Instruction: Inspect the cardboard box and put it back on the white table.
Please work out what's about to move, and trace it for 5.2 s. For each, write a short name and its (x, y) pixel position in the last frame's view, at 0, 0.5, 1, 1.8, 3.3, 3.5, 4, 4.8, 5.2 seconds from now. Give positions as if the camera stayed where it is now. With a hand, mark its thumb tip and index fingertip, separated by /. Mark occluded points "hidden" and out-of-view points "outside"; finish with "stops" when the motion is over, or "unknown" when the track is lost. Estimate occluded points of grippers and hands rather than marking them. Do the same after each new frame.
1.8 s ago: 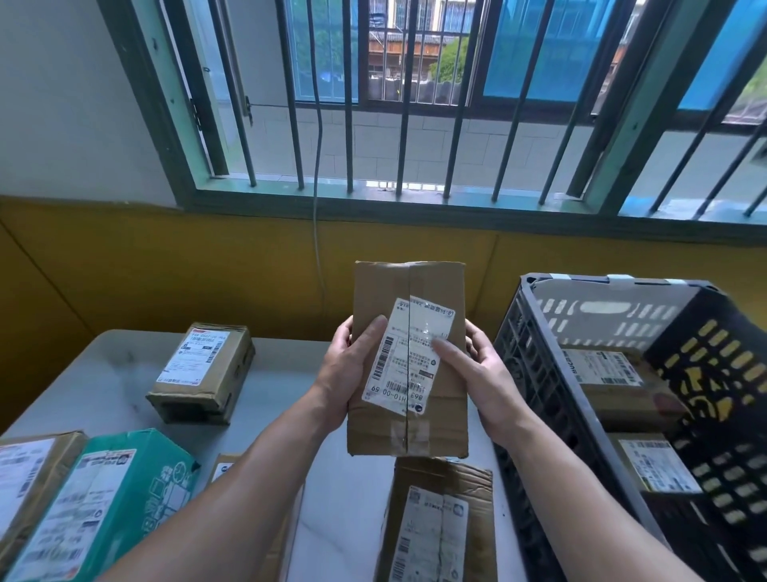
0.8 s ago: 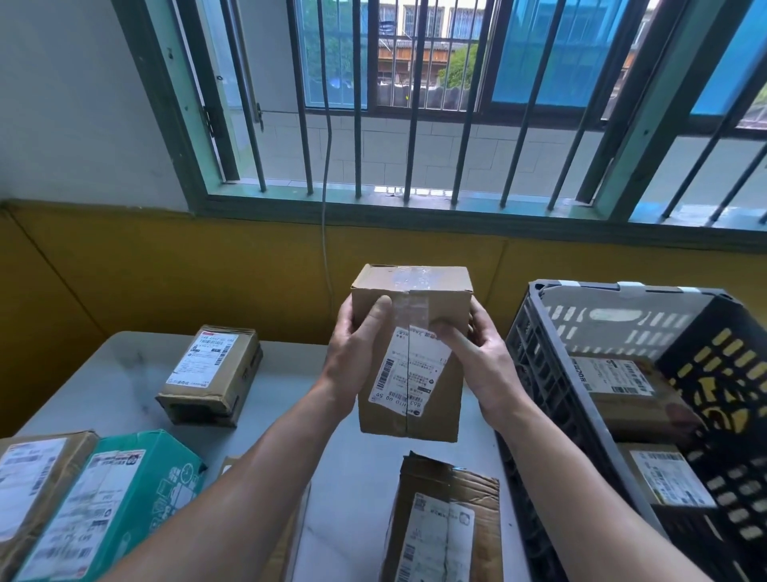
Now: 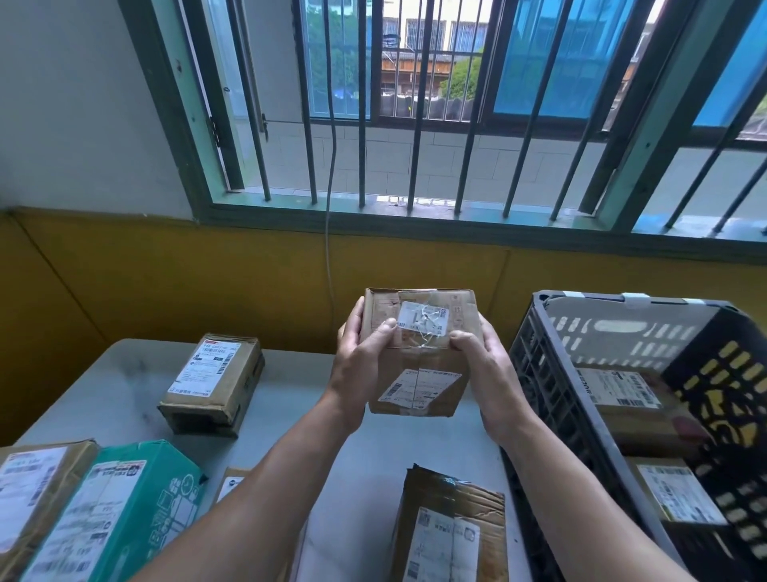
cardboard box with red print: (419, 352) (421, 352) (424, 358) (419, 369) (421, 354) (422, 356) (421, 365) (410, 368) (412, 366)
left hand: (394, 317)/(373, 294) (394, 328)/(381, 299) (410, 335)/(391, 318) (381, 328)/(403, 346) (381, 340)/(390, 340) (379, 325)/(400, 335) (390, 326)/(398, 338) (382, 315)/(370, 323) (379, 308)/(371, 317)
right hand: (450, 332)/(451, 302) (451, 344)/(453, 306) (436, 342)/(457, 319) (435, 349)/(450, 321) (452, 338)/(452, 330) (447, 347)/(453, 332) (446, 345)/(454, 329) (443, 336)/(454, 313) (446, 326)/(457, 312)

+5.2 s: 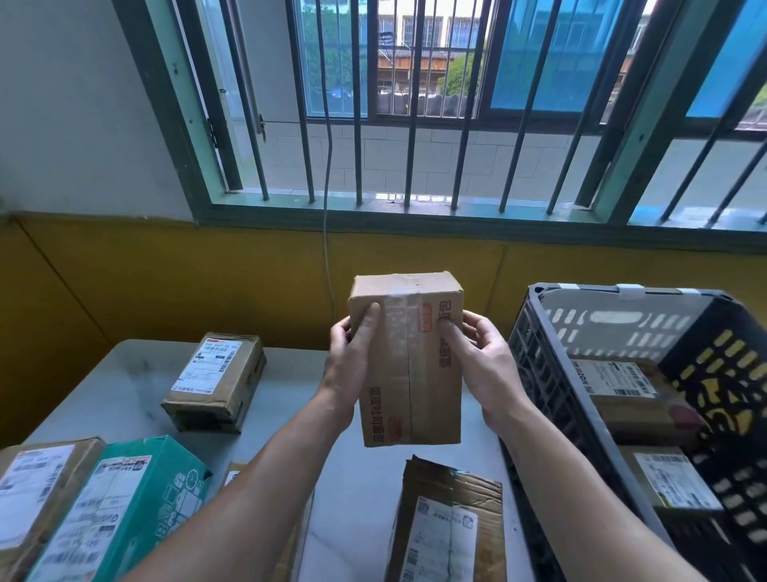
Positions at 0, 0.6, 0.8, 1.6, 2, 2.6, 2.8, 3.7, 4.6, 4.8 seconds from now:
cardboard box with red print: (409, 359) (415, 348) (416, 345) (420, 345) (419, 351) (416, 361) (417, 357) (421, 338) (418, 340) (419, 345)
left hand: (375, 303)/(369, 312) (372, 317)/(369, 313) (380, 326)/(365, 321) (401, 342)/(392, 338) (407, 330)/(397, 323) (404, 328)/(394, 325) (398, 324)/(392, 332) (407, 345)/(397, 323) (403, 336)/(387, 318) (404, 331)/(390, 311)
right hand: (441, 319)/(452, 306) (458, 319)/(462, 296) (463, 315)/(466, 296) (437, 324)/(461, 295) (431, 333)/(454, 295) (435, 326)/(442, 316) (437, 324)/(437, 319) (430, 334)/(435, 317) (433, 335)/(445, 319) (435, 330)/(445, 317)

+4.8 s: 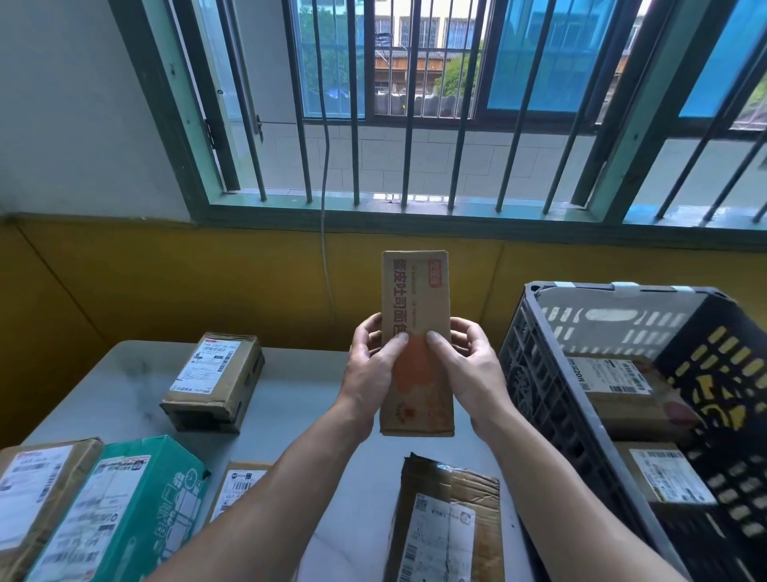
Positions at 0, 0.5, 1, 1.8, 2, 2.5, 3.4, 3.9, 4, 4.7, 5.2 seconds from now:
cardboard box with red print: (416, 343) (416, 354) (415, 350) (408, 324) (407, 317) (408, 322) (411, 335) (412, 324) (414, 319) (417, 323) (418, 330)
left hand: (401, 329)/(388, 310) (408, 323)/(383, 302) (406, 328)/(380, 306) (390, 324)/(376, 303) (391, 315)/(375, 300) (390, 315)/(375, 300) (358, 317)/(385, 317) (357, 330)/(382, 325) (359, 334)/(382, 326) (373, 325)/(386, 319) (397, 316)/(370, 328)
right hand: (432, 329)/(442, 315) (428, 323)/(441, 304) (426, 330)/(439, 312) (437, 315)/(431, 318) (433, 328)/(434, 310) (430, 333)/(435, 309) (438, 326)/(426, 313) (425, 327)/(437, 313) (421, 327)/(435, 312) (434, 333)/(435, 316) (456, 328)/(455, 301)

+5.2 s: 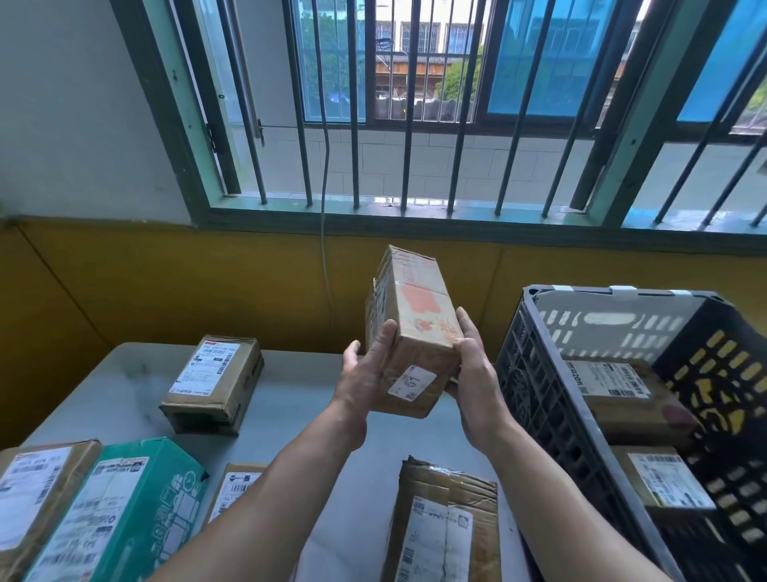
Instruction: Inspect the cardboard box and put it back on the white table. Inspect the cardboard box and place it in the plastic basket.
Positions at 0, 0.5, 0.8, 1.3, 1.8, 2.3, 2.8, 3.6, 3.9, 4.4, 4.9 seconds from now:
cardboard box with red print: (413, 332) (403, 340) (411, 343) (436, 345) (443, 345) (436, 352) (446, 461) stops
taped brown cardboard box with 0975 sticker: (441, 526) (441, 526) (441, 526) (441, 526) (441, 526) (441, 526) (439, 560) (419, 494) (412, 454) (417, 416) (419, 397)
left hand: (395, 319)/(369, 331) (374, 350)/(349, 332) (379, 373)/(364, 341) (402, 385)/(395, 366) (421, 394)/(415, 381) (422, 400)/(411, 394) (400, 452)/(402, 451) (379, 370)/(400, 379) (374, 338)/(375, 349) (406, 339)/(383, 320) (404, 347)/(391, 320)
right hand: (453, 331)/(452, 304) (446, 327)/(443, 331) (449, 354)/(456, 340) (475, 391)/(473, 377) (482, 412)/(478, 402) (481, 428)/(488, 418) (482, 457)/(489, 468) (446, 369)/(450, 379) (427, 369)/(442, 344) (429, 342)/(445, 326) (430, 357)/(445, 330)

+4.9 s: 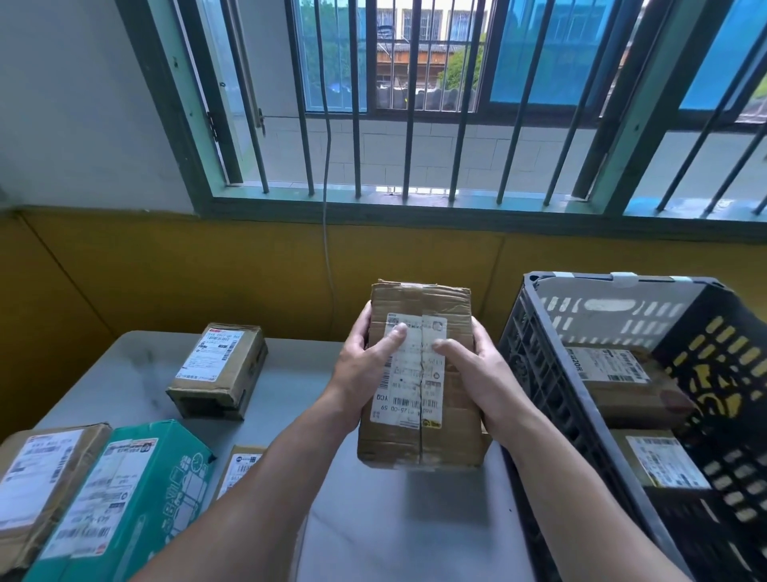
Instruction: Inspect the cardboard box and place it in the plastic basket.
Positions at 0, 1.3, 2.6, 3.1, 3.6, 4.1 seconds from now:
taped brown cardboard box with 0975 sticker: (421, 376) (406, 355) (410, 328) (414, 328) (410, 336) (409, 339)
left hand: (406, 329)/(393, 304) (388, 303)/(363, 293) (402, 317)/(367, 290) (413, 319)/(363, 288) (406, 318)/(364, 296) (405, 311)/(366, 302)
right hand: (431, 339)/(446, 314) (424, 337)/(444, 300) (432, 326)/(455, 297) (426, 321)/(453, 298) (420, 338)/(452, 303) (422, 350)/(455, 304)

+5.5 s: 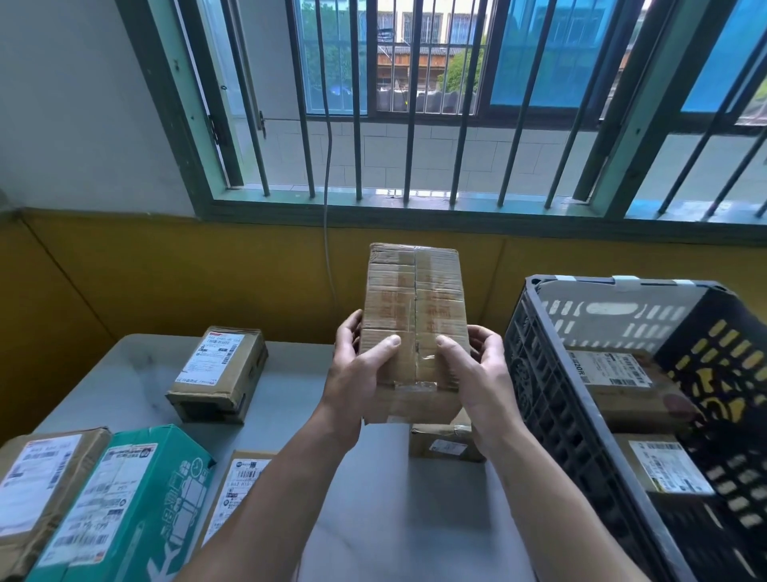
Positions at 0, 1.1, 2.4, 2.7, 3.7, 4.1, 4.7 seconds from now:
taped brown cardboard box with 0975 sticker: (415, 335) (418, 356) (418, 361) (416, 353) (409, 346) (405, 353) (419, 347)
left hand: (395, 335)/(367, 308) (402, 337)/(372, 308) (377, 311)/(367, 304) (381, 325)/(372, 313) (385, 322)/(352, 302) (388, 323)/(361, 310) (393, 335)/(360, 330)
right hand: (432, 338)/(455, 327) (438, 344)/(458, 320) (452, 310)/(458, 318) (454, 323)/(456, 315) (437, 330)/(451, 311) (429, 333)/(446, 307) (446, 314)/(495, 313)

